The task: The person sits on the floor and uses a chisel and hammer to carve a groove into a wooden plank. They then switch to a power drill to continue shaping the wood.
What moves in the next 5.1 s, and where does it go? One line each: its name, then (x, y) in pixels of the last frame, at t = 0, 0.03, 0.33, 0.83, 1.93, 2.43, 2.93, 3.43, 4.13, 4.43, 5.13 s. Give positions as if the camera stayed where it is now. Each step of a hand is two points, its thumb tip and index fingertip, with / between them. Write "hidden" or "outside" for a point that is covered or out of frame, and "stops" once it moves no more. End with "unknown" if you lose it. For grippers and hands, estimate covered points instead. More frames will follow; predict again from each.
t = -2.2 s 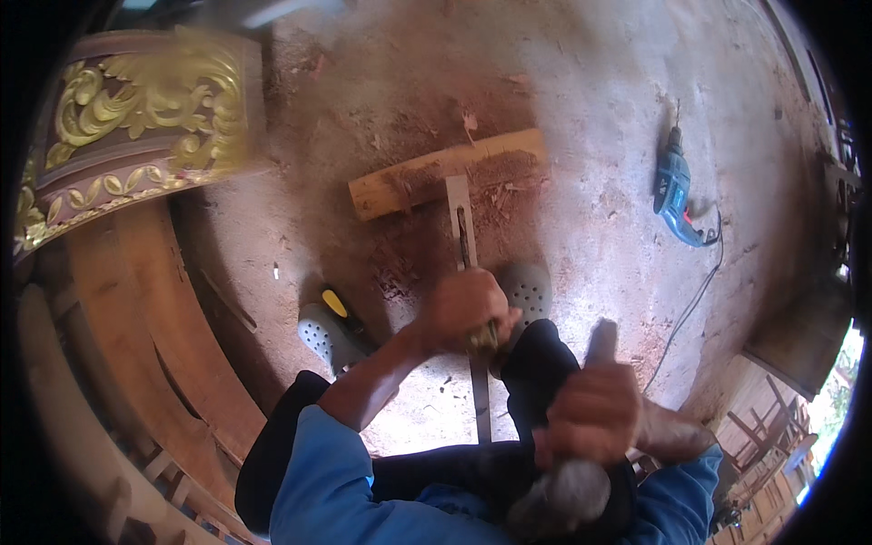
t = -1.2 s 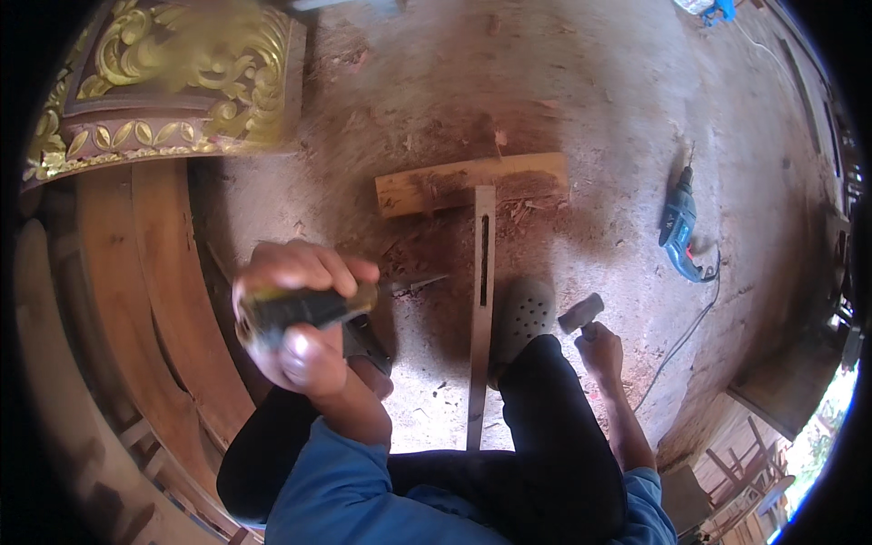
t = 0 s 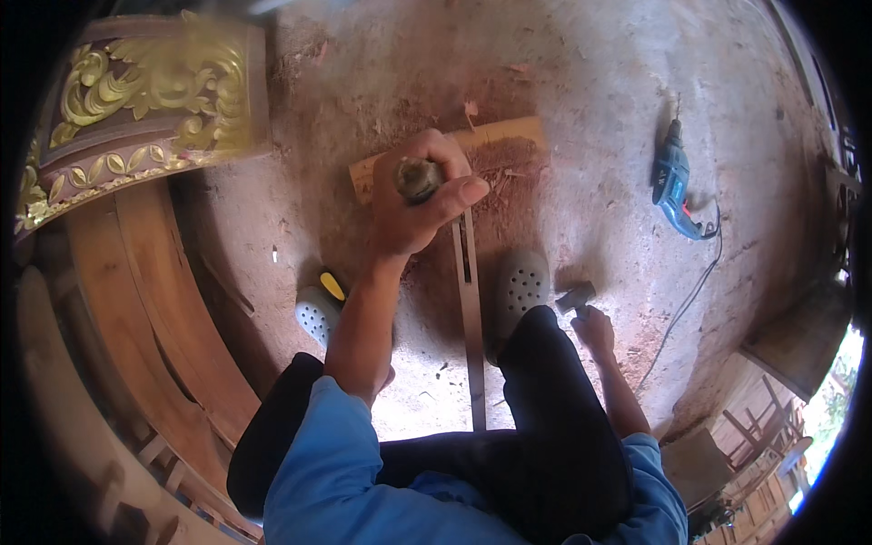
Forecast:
wide chisel with dark handle: (418, 180) (425, 171) (463, 169) (460, 183) (465, 187) (455, 186) (448, 189) (467, 234) (462, 252) (395, 232) (362, 191)
left hand: (475, 178)/(449, 175) (484, 178)/(456, 175) (501, 174)/(483, 176) (499, 193)/(479, 195) (500, 184)/(483, 191) (495, 178)/(471, 188) (490, 185)/(470, 196) (507, 238)/(494, 238) (494, 258)/(483, 256) (453, 241)/(432, 235) (333, 154)/(347, 164)

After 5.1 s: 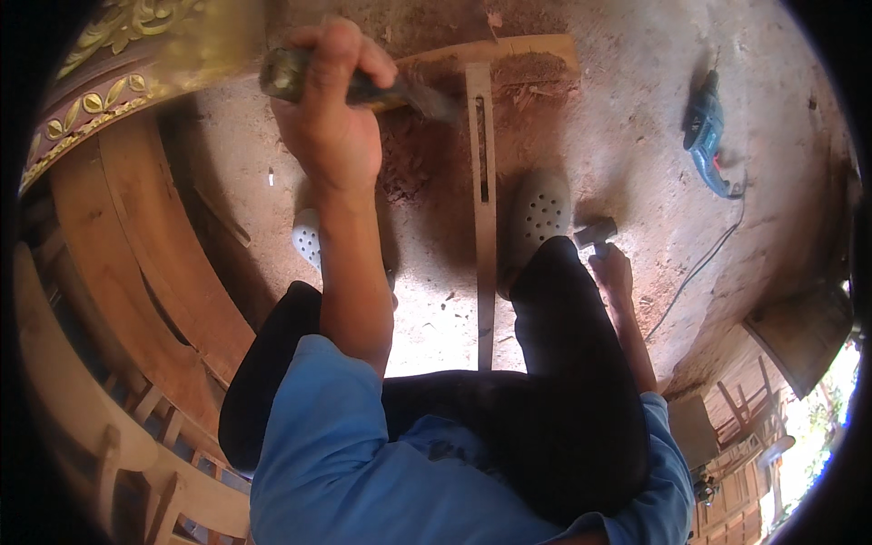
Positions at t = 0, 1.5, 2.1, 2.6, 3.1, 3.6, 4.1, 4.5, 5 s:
wide chisel with dark handle: (362, 87) hidden hidden (475, 119) (484, 150) (483, 198) (489, 241) (491, 234) (494, 227)
club hammer with wooden handle: (597, 238) (529, 90) (539, 99) (557, 117) (587, 133) (556, 250) (534, 338) (532, 248) (662, 226)
left hand: (327, 42)/(346, 57) (528, 85)/(515, 45) (511, 91)/(492, 72) (525, 126)/(515, 97) (517, 151)/(504, 139) (504, 190)/(510, 184) (526, 232)/(507, 230) (523, 212)/(508, 210) (528, 209)/(511, 215)
right hand: (594, 257)/(602, 254) (536, 129)/(547, 95) (542, 136)/(561, 98) (557, 172)/(571, 125) (576, 190)/(590, 124) (555, 250)/(563, 213) (541, 312)/(544, 294) (535, 254)/(544, 237) (626, 241)/(640, 237)

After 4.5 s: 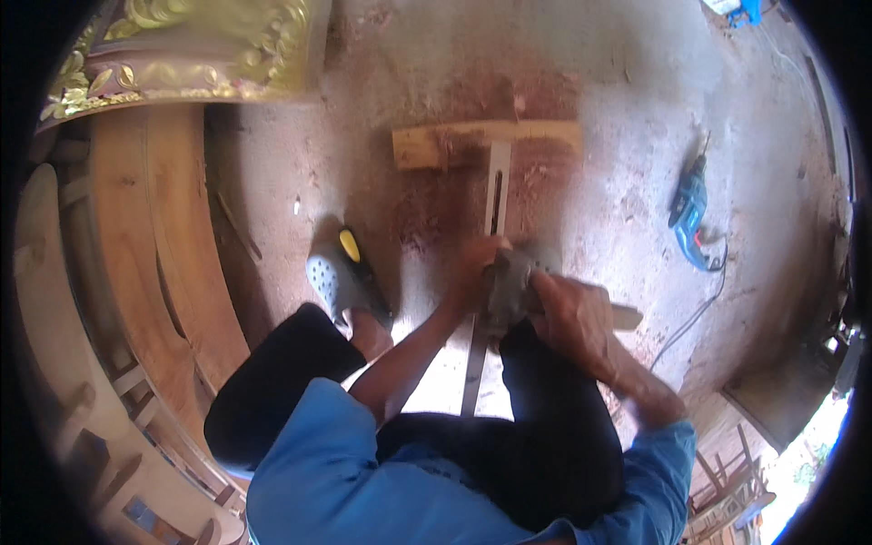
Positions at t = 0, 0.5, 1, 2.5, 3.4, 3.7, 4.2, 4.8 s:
wide chisel with dark handle: (495, 283) (498, 275) (425, 194) (499, 262) (643, 240) (659, 268) (651, 268) (650, 276)
club hammer with wooden handle: (529, 296) (641, 295) (615, 305) (598, 313) (616, 268) stops
left hand: (521, 272)/(509, 269) (526, 270)/(511, 273) (370, 172)/(399, 139) (520, 271)/(507, 265) (567, 312)/(575, 239) (473, 294)/(497, 242) (468, 177)/(458, 149) (480, 196)/(464, 172)
right hand: (529, 305)/(538, 290) (607, 303)/(620, 301) (594, 320)/(596, 320) (583, 326)/(586, 321) (629, 252)/(633, 257) (646, 275)/(658, 275) (638, 300)/(650, 291) (546, 359)/(548, 364)

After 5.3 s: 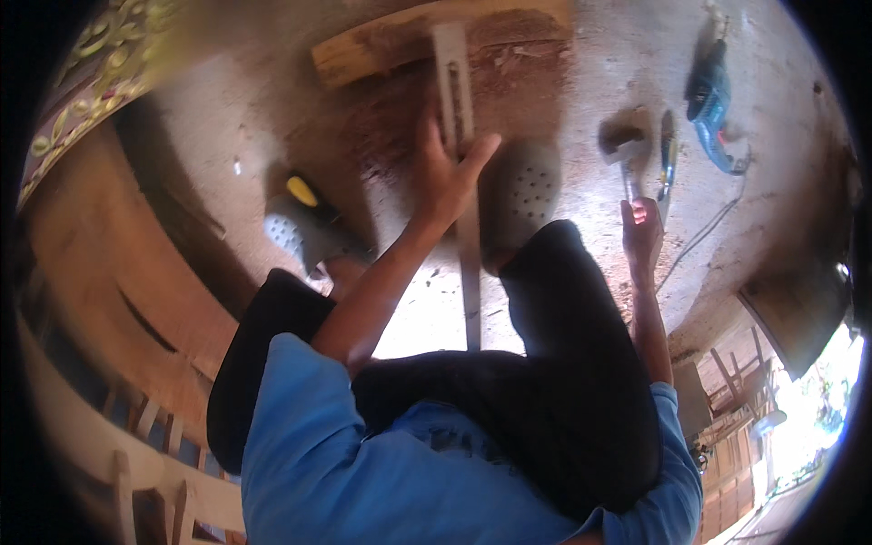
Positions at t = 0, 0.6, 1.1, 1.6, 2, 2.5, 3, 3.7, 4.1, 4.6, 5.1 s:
blue corded power drill: (710, 105) (710, 105) (710, 105) (710, 105) (701, 100) (688, 139) (662, 245) (679, 347) (612, 453) (574, 469) (601, 456)
long narrow slotted wooden plank: (467, 225) (455, 232) (462, 261) (471, 270) stops
left hand: (494, 138)/(440, 92) (485, 141)/(426, 99) (487, 160)/(414, 113) (301, 451)/(304, 448) (323, 464)/(316, 452) (359, 463)/(341, 452) (395, 544)/(408, 535) (365, 535)/(379, 529) (348, 514)/(360, 508) (366, 514)/(376, 507) (386, 519)/(395, 514)
right hand: (624, 202)/(634, 200) (704, 105)/(733, 113) (672, 136)/(711, 128) (643, 164)/(679, 156) (685, 101)/(719, 107) (669, 154)/(698, 138) (642, 266)/(671, 227) (652, 350)/(686, 304) (592, 445)/(636, 408) (561, 466)/(590, 435) (588, 455)/(617, 427)

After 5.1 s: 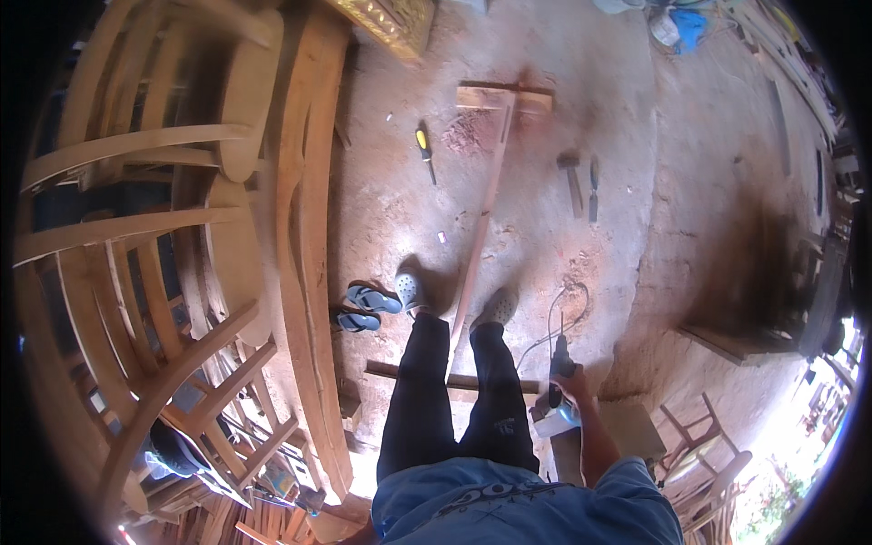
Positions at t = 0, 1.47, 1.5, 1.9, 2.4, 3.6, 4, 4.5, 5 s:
blue corded power drill: (561, 371) (552, 362) (552, 359) (552, 332) (561, 331) (557, 326) (563, 322) (565, 317) (589, 241)
long narrow slotted wooden plank: (476, 259) (476, 259) (476, 259) (458, 318) (463, 257) (474, 237) (476, 229) (477, 199) (489, 174)
left hand: (358, 373)/(365, 379) (354, 378)/(355, 387) (355, 375)/(356, 384) (450, 370)/(439, 369) (454, 366)/(446, 368) (479, 317)/(467, 318) (489, 250)/(479, 251) (491, 214)/(478, 215) (498, 225)/(486, 230)
right hand: (550, 377)/(572, 364) (540, 369)/(563, 357) (541, 367)/(564, 355) (544, 346)/(566, 329) (554, 353)/(573, 335) (548, 345)/(567, 328) (553, 342)/(572, 325) (554, 334)/(572, 320) (586, 261)/(592, 257)

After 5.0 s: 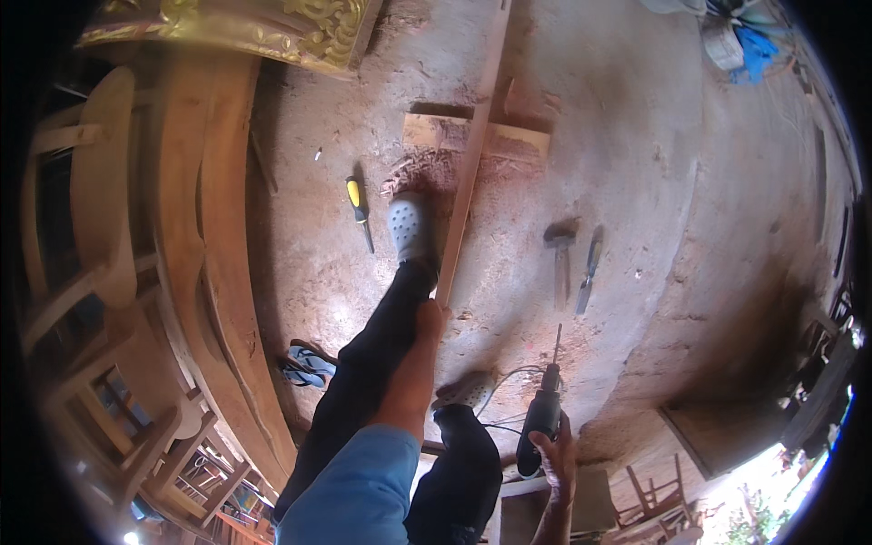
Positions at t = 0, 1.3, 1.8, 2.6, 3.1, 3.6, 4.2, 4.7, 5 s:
blue corded power drill: (541, 418) (579, 323) (543, 284) (457, 252) (456, 249) (458, 243) (459, 244) (464, 239) (459, 234)
long narrow slotted wooden plank: (456, 225) (472, 188) (471, 191) (465, 162) stops
left hand: (452, 308)/(438, 309) (470, 206)/(458, 213) (470, 207)/(460, 215) (452, 206)/(465, 221) (458, 201)/(472, 221) (463, 195)/(477, 212) (463, 193)/(474, 211) (466, 188)/(478, 207) (470, 188)/(474, 206)
right hand: (531, 435)/(550, 409) (573, 344)/(592, 322) (532, 296)/(568, 280) (444, 305)/(492, 228) (445, 304)/(488, 242) (450, 303)/(493, 240) (447, 293)/(497, 257) (455, 285)/(499, 244) (442, 280)/(490, 231)

